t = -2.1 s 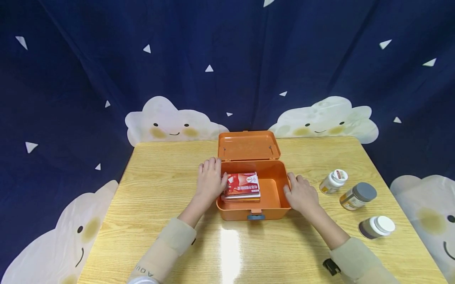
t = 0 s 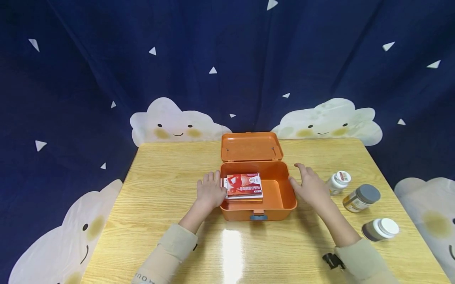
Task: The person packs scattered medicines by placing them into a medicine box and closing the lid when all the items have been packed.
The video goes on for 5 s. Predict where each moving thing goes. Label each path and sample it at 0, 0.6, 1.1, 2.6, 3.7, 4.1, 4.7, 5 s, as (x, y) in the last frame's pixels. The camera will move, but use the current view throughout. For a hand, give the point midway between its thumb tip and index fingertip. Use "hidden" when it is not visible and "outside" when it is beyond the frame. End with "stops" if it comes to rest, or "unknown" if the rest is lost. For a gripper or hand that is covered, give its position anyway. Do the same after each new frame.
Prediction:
small white pill bottle with orange label: (338, 182) (338, 182) (338, 182) (331, 184) (321, 167) (315, 161) (297, 159) (288, 159)
right hand: (295, 170) (322, 163) (334, 170) (339, 175) (331, 158) (326, 153) (307, 151) (297, 152)

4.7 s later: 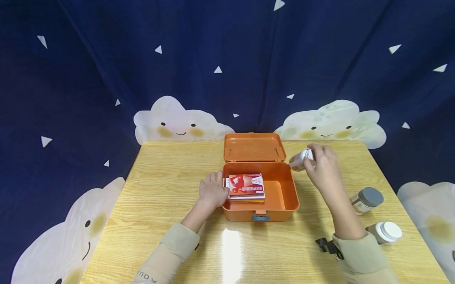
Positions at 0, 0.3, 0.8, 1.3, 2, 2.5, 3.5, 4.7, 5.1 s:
small white pill bottle with orange label: (301, 160) (293, 160) (282, 166) (275, 174) (270, 180) stops
right hand: (310, 153) (300, 154) (289, 159) (279, 166) (273, 173) (271, 173) (270, 173) (291, 158) (314, 158)

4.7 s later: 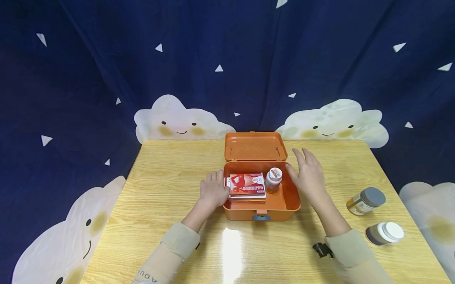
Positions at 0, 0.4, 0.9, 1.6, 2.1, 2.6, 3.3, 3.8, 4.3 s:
gray-capped bottle with orange label: (365, 201) (365, 201) (365, 201) (365, 201) (365, 201) (360, 202) (360, 201) (359, 200) (355, 193)
right hand: (292, 157) (315, 157) (338, 163) (357, 172) (364, 180) (371, 187) (371, 191) (370, 191) (367, 184)

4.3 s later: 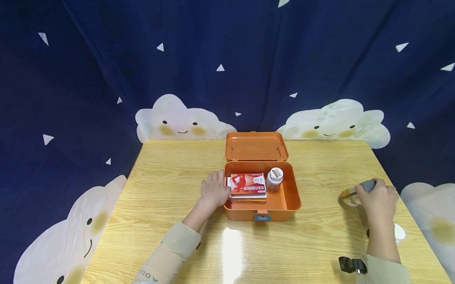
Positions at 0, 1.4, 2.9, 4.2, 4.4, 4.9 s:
gray-capped bottle with orange label: (357, 194) (331, 170) (285, 183) (276, 193) stops
right hand: (369, 185) (341, 161) (288, 175) (275, 185) stops

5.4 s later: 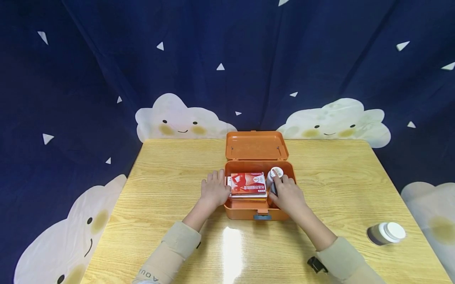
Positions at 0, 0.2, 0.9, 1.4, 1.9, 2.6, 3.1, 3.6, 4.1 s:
right hand: (273, 185) (273, 185) (279, 176) (300, 165) (335, 171) (373, 193) (386, 207) (390, 220) unknown

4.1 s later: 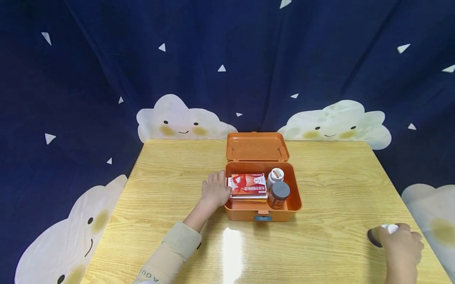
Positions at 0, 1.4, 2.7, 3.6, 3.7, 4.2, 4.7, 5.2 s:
dark bottle with white cap: hidden (374, 226) (338, 184) (300, 172) (296, 172) (278, 176) (265, 185) (258, 194)

